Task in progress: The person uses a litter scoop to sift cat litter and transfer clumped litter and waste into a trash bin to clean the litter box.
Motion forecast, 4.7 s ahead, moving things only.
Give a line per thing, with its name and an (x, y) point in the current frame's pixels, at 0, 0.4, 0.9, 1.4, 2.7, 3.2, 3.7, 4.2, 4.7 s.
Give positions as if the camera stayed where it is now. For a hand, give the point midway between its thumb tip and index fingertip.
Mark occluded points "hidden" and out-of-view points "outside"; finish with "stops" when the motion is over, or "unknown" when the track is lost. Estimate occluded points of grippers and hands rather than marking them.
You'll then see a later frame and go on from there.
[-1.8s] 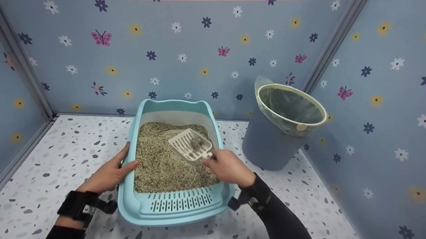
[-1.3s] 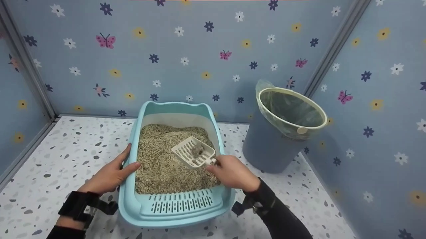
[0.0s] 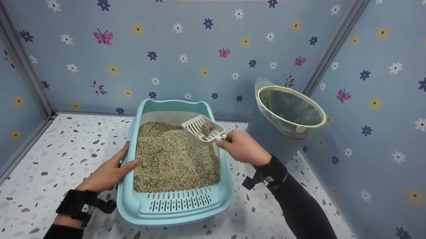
beige slotted litter scoop: (204, 129) (227, 111) (262, 96) (282, 98) (281, 101) (280, 101) (288, 93) (255, 86) (193, 122)
grey-brown litter clump: (207, 128) (229, 110) (264, 96) (285, 99) hidden hidden hidden hidden hidden
right hand: (218, 143) (241, 125) (273, 111) (291, 110) (295, 113) (296, 111) (301, 109) (266, 102) (203, 131)

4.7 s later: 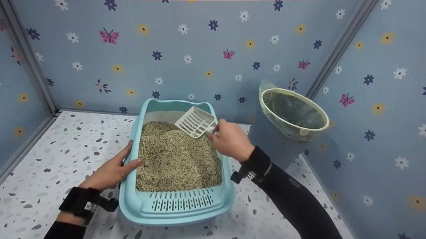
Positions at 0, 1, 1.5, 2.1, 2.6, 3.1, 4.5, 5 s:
beige slotted litter scoop: (196, 123) (180, 150) (181, 151) (202, 156) stops
left hand: (131, 145) (131, 145) (132, 145) (131, 145) (131, 145) (129, 151) (118, 167) (115, 162)
right hand: (207, 131) (188, 156) (188, 159) (192, 152) (220, 133) (218, 143) (222, 148) (222, 151)

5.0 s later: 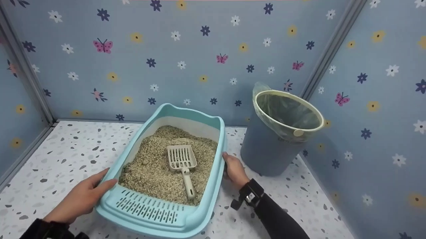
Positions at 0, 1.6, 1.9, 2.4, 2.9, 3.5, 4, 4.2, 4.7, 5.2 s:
left hand: (110, 170) (99, 163) (103, 176) (98, 157) (100, 183) (95, 165) (98, 176) (99, 175) (89, 165) (99, 171)
right hand: (219, 155) (232, 161) (230, 150) (235, 166) (228, 155) (230, 170) (226, 150) (226, 152) (230, 163) (230, 151)

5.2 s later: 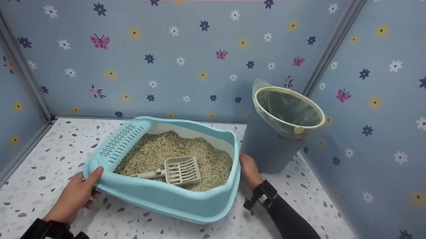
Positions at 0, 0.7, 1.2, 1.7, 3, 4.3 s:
light blue litter box: (166, 167) (169, 168) (172, 168) (174, 169) (179, 168) (179, 169)
left hand: (97, 168) (109, 165) (112, 153) (121, 162) (122, 162) (126, 155)
right hand: (230, 149) (230, 151) (231, 160) unknown

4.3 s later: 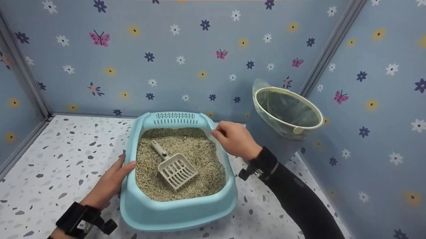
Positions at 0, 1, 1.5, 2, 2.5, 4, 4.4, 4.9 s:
beige slotted litter scoop: (177, 171) (177, 172) (175, 174) (174, 162) (198, 160) (208, 176) (203, 169) (203, 167)
right hand: (210, 133) (164, 152) (169, 153) (188, 145) (205, 144) (208, 157) (202, 155) (201, 151)

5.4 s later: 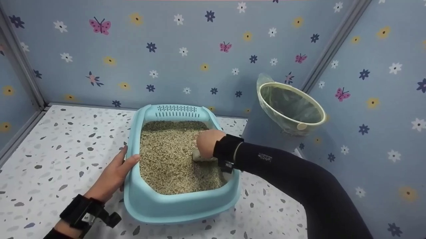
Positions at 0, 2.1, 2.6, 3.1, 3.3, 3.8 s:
beige slotted litter scoop: (203, 156) hidden hidden (184, 136) stops

